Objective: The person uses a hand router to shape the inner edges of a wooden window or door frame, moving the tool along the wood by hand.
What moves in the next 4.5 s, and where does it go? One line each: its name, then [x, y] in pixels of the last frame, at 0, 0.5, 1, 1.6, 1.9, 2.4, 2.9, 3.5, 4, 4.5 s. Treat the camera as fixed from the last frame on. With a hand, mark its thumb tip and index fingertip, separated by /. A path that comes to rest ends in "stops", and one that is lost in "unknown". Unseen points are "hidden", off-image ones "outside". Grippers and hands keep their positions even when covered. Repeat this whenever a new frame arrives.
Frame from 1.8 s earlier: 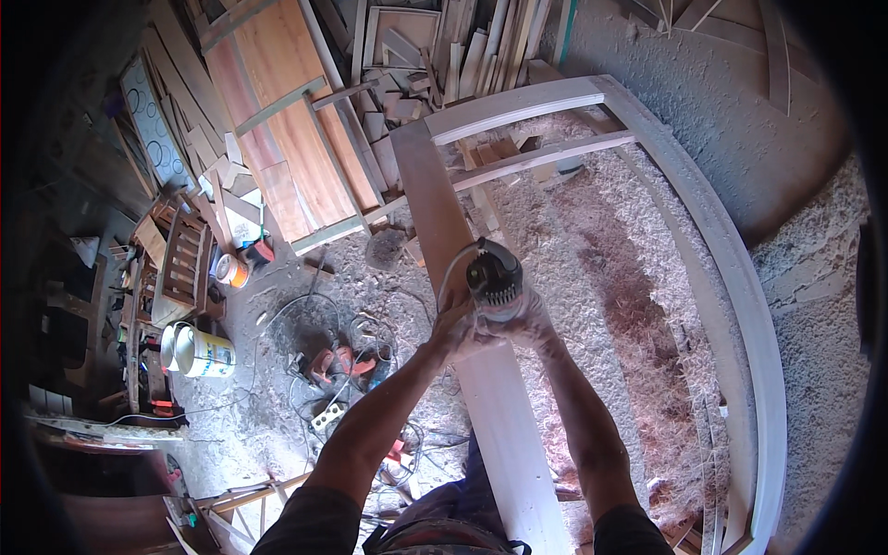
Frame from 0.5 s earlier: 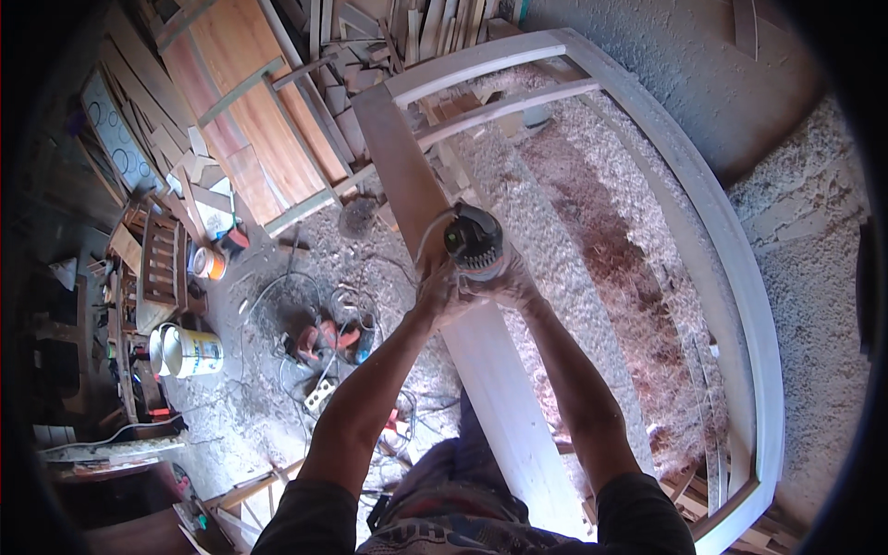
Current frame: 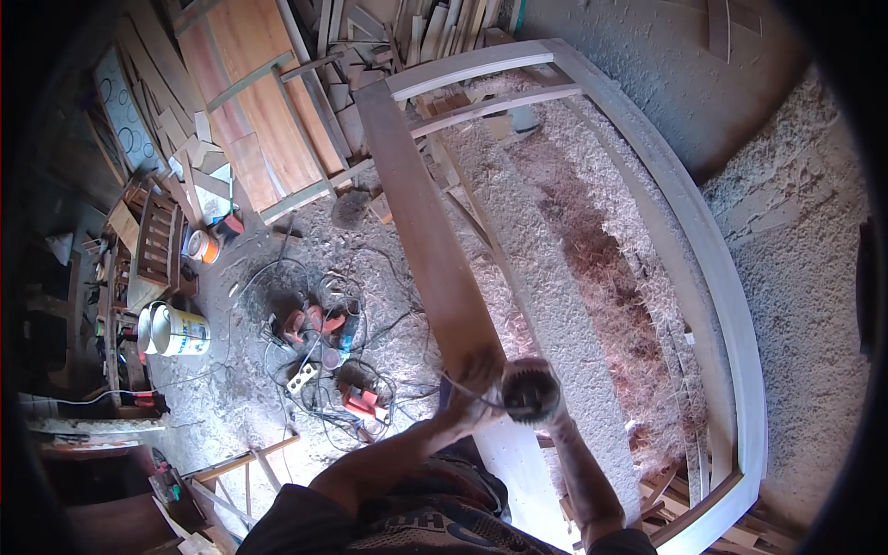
corded hand router: [529, 393] [532, 396] [512, 340] [488, 274] [478, 243] [446, 193] [411, 135] [469, 236] [505, 334] [534, 387]
left hand: [511, 403]/[502, 358] [513, 401]/[505, 359] [479, 330]/[491, 320] [485, 312]/[476, 264] [479, 282]/[467, 234] [447, 229]/[440, 198] [428, 188]/[428, 163] [470, 288]/[464, 250] [502, 369]/[500, 328] [522, 416]/[518, 372]
right hand: [504, 409]/[516, 374] [506, 409]/[516, 368] [487, 350]/[495, 318] [463, 294]/[473, 253] [452, 262]/[463, 230] [433, 220]/[445, 184] [410, 170]/[420, 137] [452, 275]/[466, 224] [485, 369]/[504, 309] [511, 425]/[528, 370]

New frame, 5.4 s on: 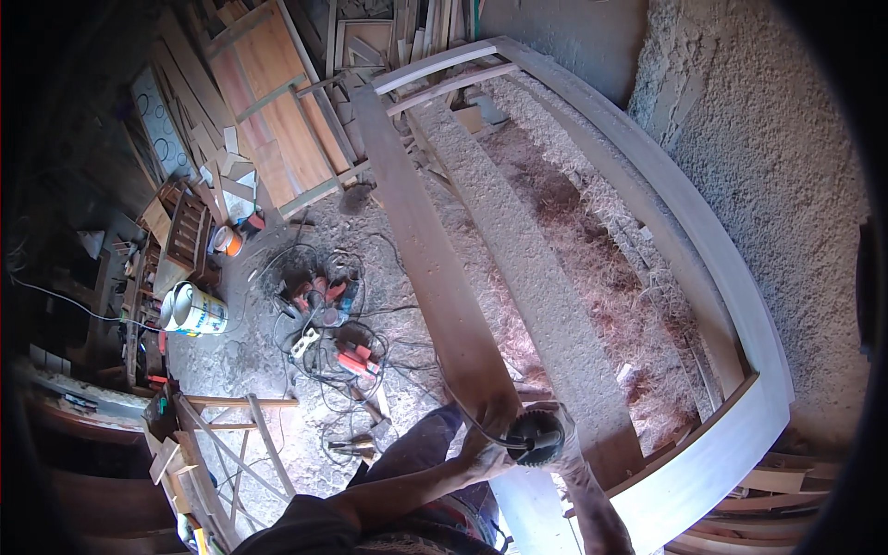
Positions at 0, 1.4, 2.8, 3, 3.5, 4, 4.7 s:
corded hand router: [536, 437] [443, 224] [544, 441] [539, 422] [498, 354] [477, 293] [438, 201]
left hand: [525, 451]/[525, 419] [458, 277]/[446, 236] [528, 445]/[510, 400] [522, 434]/[506, 395] [497, 381]/[485, 349] [485, 329]/[471, 288] [447, 255]/[436, 217]
right hand: [511, 446]/[527, 412] [436, 261]/[444, 227] [520, 447]/[530, 413] [512, 427]/[519, 399] [480, 371]/[489, 331] [456, 313]/[463, 278] [425, 236]/[434, 202]

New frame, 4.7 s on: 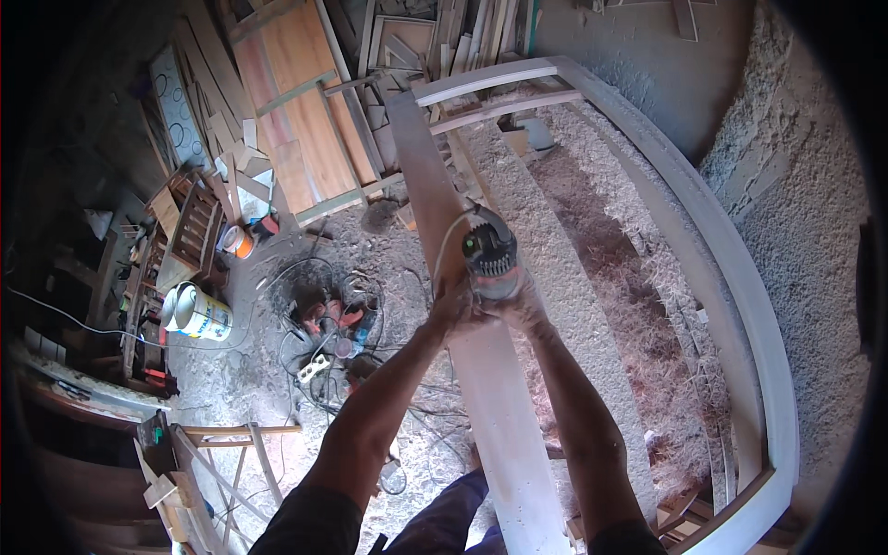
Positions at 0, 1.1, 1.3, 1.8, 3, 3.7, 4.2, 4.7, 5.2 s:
corded hand router: [493, 259] [566, 485] [573, 509] outside [569, 512] [580, 541] outside outside outside
left hand: [495, 323]/[485, 275] [556, 517]/[553, 475] [563, 530]/[563, 491] outside/[574, 544] [549, 519]/[551, 492] [567, 554]/[563, 528] outside outside outside
right hand: [475, 306]/[488, 263] [537, 521]/[560, 475] [546, 540]/[572, 496] outside/[585, 549] [543, 541]/[560, 504] outside/[571, 536] outside outside outside/[571, 554]

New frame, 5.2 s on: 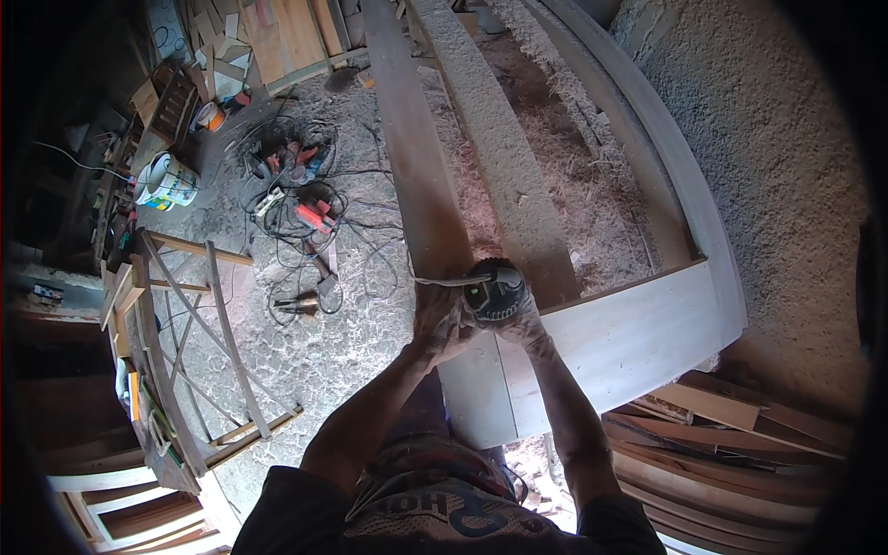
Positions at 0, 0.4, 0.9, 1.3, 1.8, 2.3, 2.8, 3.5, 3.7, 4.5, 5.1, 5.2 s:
corded hand router: [494, 291] [485, 249] [460, 186] [438, 123] [430, 83] [404, 50] [390, 25] [390, 2] [400, 9] [376, 4] [301, 44] [304, 52]
left hand: [476, 323]/[468, 281] [473, 290]/[464, 241] [459, 233]/[449, 187] [440, 177]/[432, 134] [427, 128]/[419, 95] [405, 84]/[404, 67] [392, 50]/[397, 50] [390, 7]/[395, 14] [392, 28]/[392, 15] [365, 12]/[360, 6] [234, 96]/[244, 86] [239, 114]/[243, 108]
right hand: [466, 322]/[479, 272] [457, 280]/[475, 234] [438, 221]/[459, 179] [419, 155]/[441, 124] [407, 105]/[430, 83] [392, 63]/[409, 46] [383, 35]/[399, 22] [382, 13]/[395, 1] [387, 24]/[402, 10] [393, 32]/[400, 17] [326, 26]/[317, 15] [322, 38]/[316, 27]

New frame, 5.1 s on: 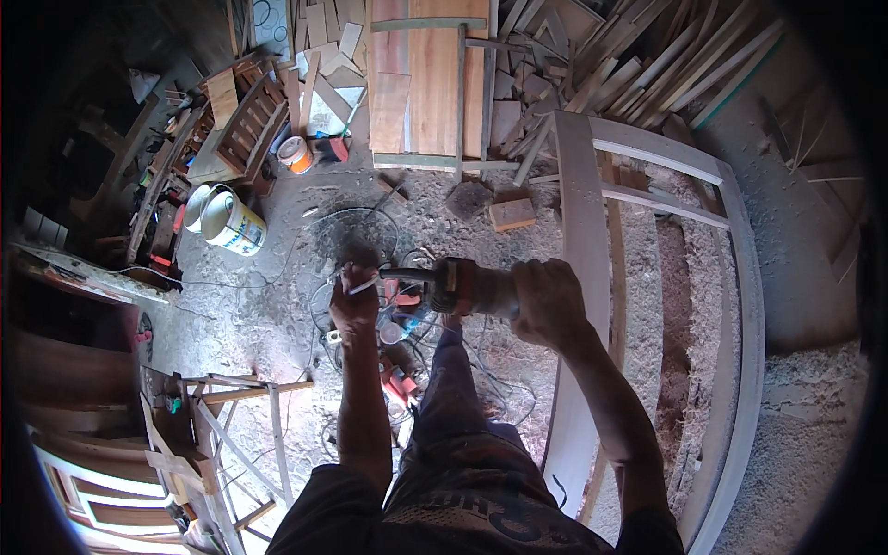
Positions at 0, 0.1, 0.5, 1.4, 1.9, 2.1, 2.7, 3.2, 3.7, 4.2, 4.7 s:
corded hand router: [475, 289] [467, 270] [484, 266] [464, 261] [468, 248] [468, 248] [468, 248] [468, 248] [468, 248] [468, 248] hidden
left hand: [342, 277]/[358, 264] [343, 286]/[349, 279] [375, 314]/[380, 310] [395, 292]/[401, 289] [424, 293]/[434, 300] [462, 276]/[471, 280] [671, 547]/[719, 528] outside [668, 513]/[691, 496] [555, 337]/[536, 326] [548, 331]/[552, 337]
right hand: [530, 309]/[527, 284] [508, 290]/[506, 264] [499, 291]/[506, 279] [482, 272]/[482, 262] [435, 287]/[446, 276] [458, 299]/[470, 282] [512, 516]/[533, 517] [360, 437]/[355, 433] [463, 531]/[461, 526] [643, 524]/[646, 517] [707, 506]/[688, 498]

